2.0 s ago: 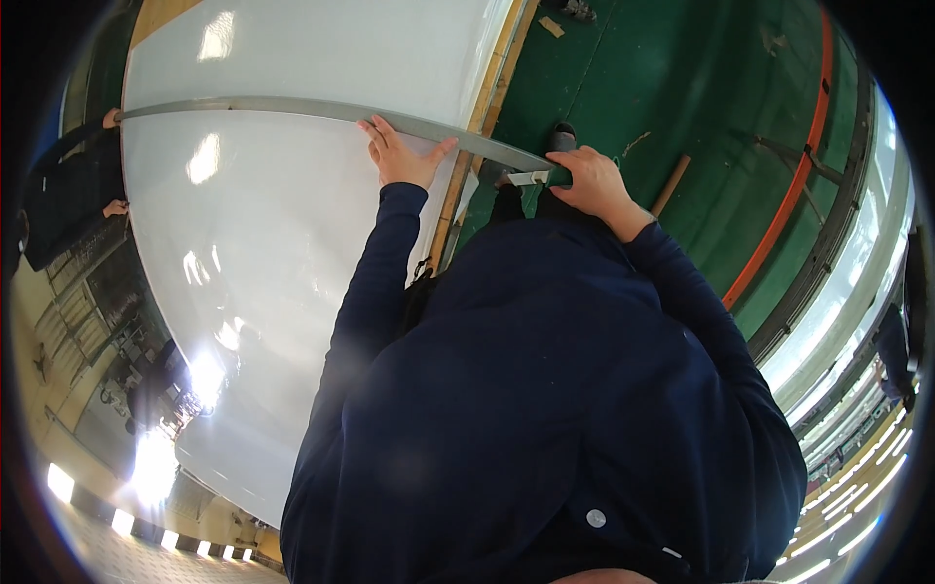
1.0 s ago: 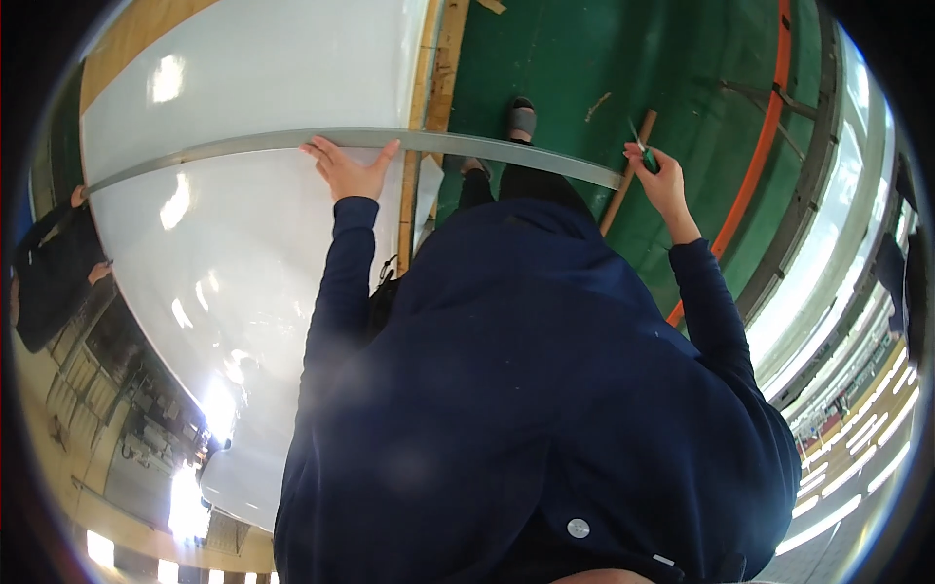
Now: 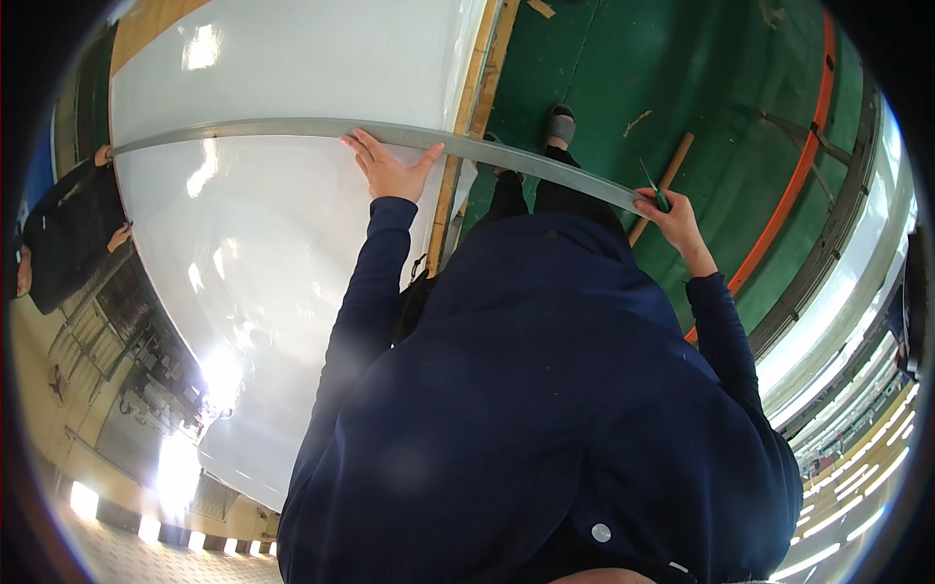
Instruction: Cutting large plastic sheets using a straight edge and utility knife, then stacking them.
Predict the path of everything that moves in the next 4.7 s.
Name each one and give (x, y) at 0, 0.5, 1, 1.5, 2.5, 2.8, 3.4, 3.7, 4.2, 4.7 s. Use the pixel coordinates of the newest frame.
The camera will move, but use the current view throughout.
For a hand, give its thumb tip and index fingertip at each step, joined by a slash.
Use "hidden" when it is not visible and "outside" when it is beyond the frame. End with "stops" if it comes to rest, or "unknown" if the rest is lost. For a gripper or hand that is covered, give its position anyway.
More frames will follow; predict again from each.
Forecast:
long metal straight edge: (339, 127) (334, 128) (303, 124) (297, 112) (332, 81) (325, 85) (308, 110) (310, 121) stops
green-handled utility knife: (657, 196) (656, 191) (487, 53) (203, 102) hidden hidden (218, 116) (264, 112) (386, 121) (525, 137)
right hand: (637, 204)/(638, 194) (642, 208)/(643, 196) (504, 69)/(489, 42) (209, 105)/(196, 98) (162, 122)/(166, 116) (170, 120)/(174, 113) (234, 113)/(217, 113) (278, 115)/(270, 110) (425, 126)/(385, 114) (545, 150)/(512, 109)

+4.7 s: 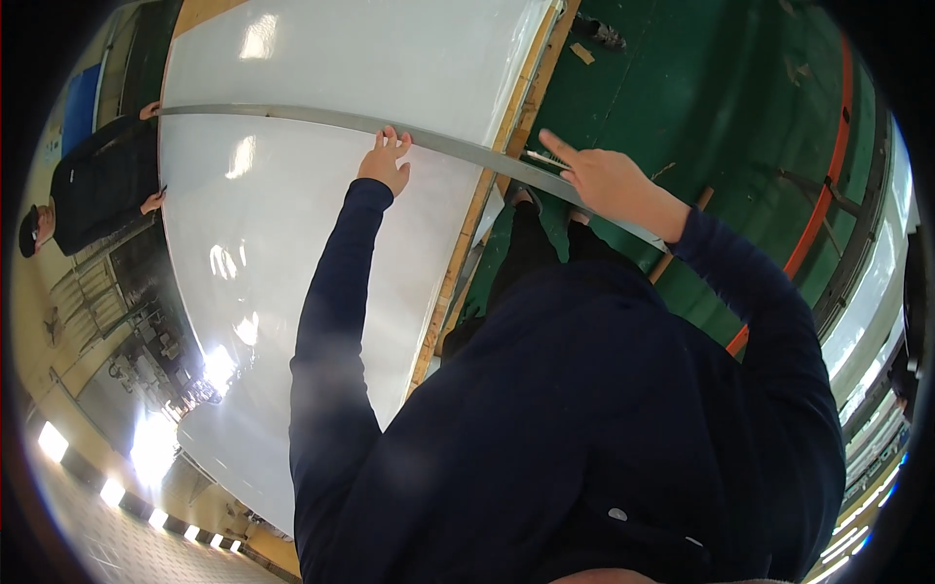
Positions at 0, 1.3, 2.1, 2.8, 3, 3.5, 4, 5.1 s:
long metal straight edge: (365, 124) (339, 96) (342, 100) (372, 107) (378, 107) (378, 106) (334, 100) (332, 104)
green-handled utility knife: (555, 162) (583, 132) (569, 142) (568, 145) (567, 145) (567, 145) (573, 138) (564, 138)
large glossy white plastic sheet: (263, 263) (263, 263) (263, 263) (263, 263) (309, 295) (294, 285) (282, 309) (277, 339)
left hand: (404, 168)/(407, 135) (484, 173)/(470, 135) (494, 166)/(484, 136) (492, 163)/(483, 138) (481, 157)/(474, 134) (337, 239)/(331, 241) (332, 305)/(328, 303) (401, 217)/(400, 198)
right hand: (572, 176)/(547, 136) (572, 152)/(583, 131) (560, 164)/(573, 145) (558, 169)/(569, 148) (558, 168)/(568, 147) (558, 167)/(568, 141) (559, 160)/(569, 127) (555, 162)/(565, 133)

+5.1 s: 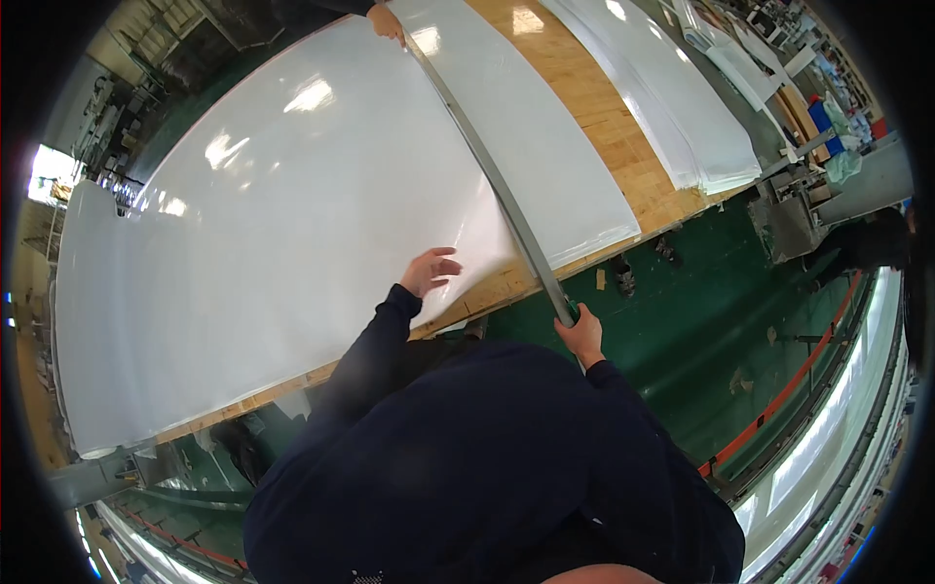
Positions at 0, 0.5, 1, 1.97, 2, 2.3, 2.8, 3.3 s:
large glossy white plastic sheet: (270, 226) (305, 188) stops
left hand: (440, 260)/(447, 249) (456, 324)/(452, 278) stops

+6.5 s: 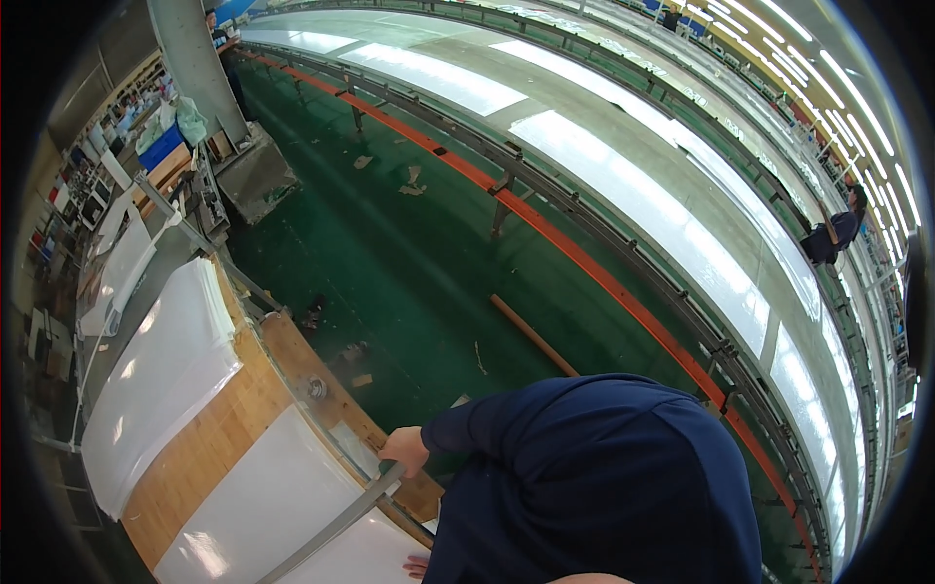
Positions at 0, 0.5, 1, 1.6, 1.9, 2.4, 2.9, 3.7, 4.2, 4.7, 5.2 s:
long metal straight edge: (310, 547) (307, 550) (294, 559) (299, 557) (295, 559) (298, 561) (297, 561) (299, 559) (302, 558) (301, 560) (343, 518)
green-handled utility knife: (386, 464) (385, 465) (388, 463) (392, 448) (390, 444) (399, 443) (401, 445) (400, 448) (399, 448) (395, 444) (491, 388)
large glossy white plastic sheet: (365, 562) (365, 562) (365, 562) (365, 562) (365, 562) (365, 562) outside outside outside outside (358, 548)
right hand: (407, 473)/(390, 461) (406, 472)/(391, 461) (406, 474)/(392, 460) (406, 463)/(384, 443) (409, 457)/(384, 434) (420, 453)/(403, 432) (421, 459)/(405, 438) (421, 459)/(407, 443) (421, 459)/(404, 441) (409, 456)/(398, 437) (494, 398)/(499, 390)

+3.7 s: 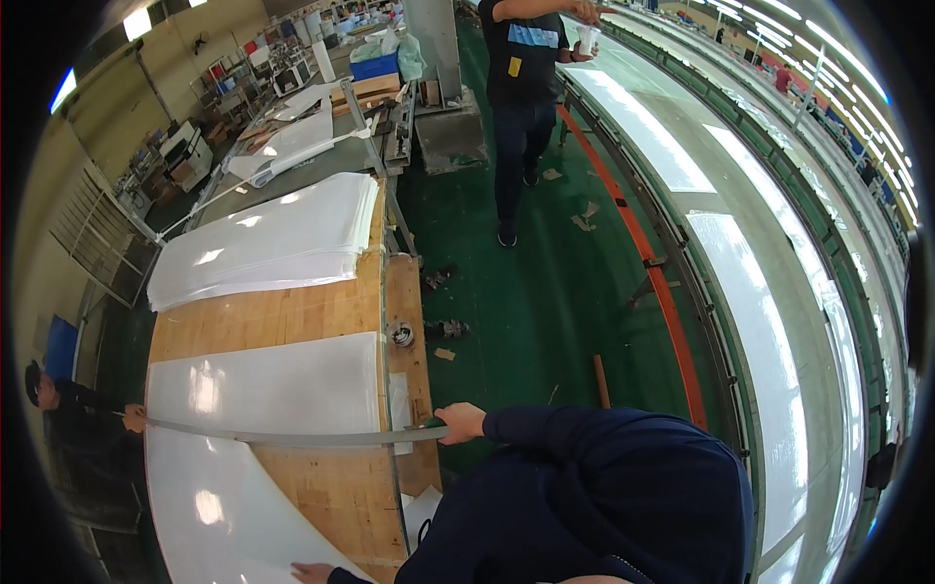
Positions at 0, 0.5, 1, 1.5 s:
long metal straight edge: (285, 439) (287, 441) (286, 441) (345, 439)
green-handled utility knife: (434, 422) (433, 421) (433, 416) (539, 426)
large glossy white plastic sheet: (226, 547) (220, 564) (235, 528) (336, 467)
left hand: (285, 562)/(284, 570) outside (332, 530)/(326, 529) (391, 436)/(394, 428)
right hand: (443, 441)/(442, 422) (443, 441)/(441, 419) (436, 432)/(439, 412) (535, 434)/(545, 432)

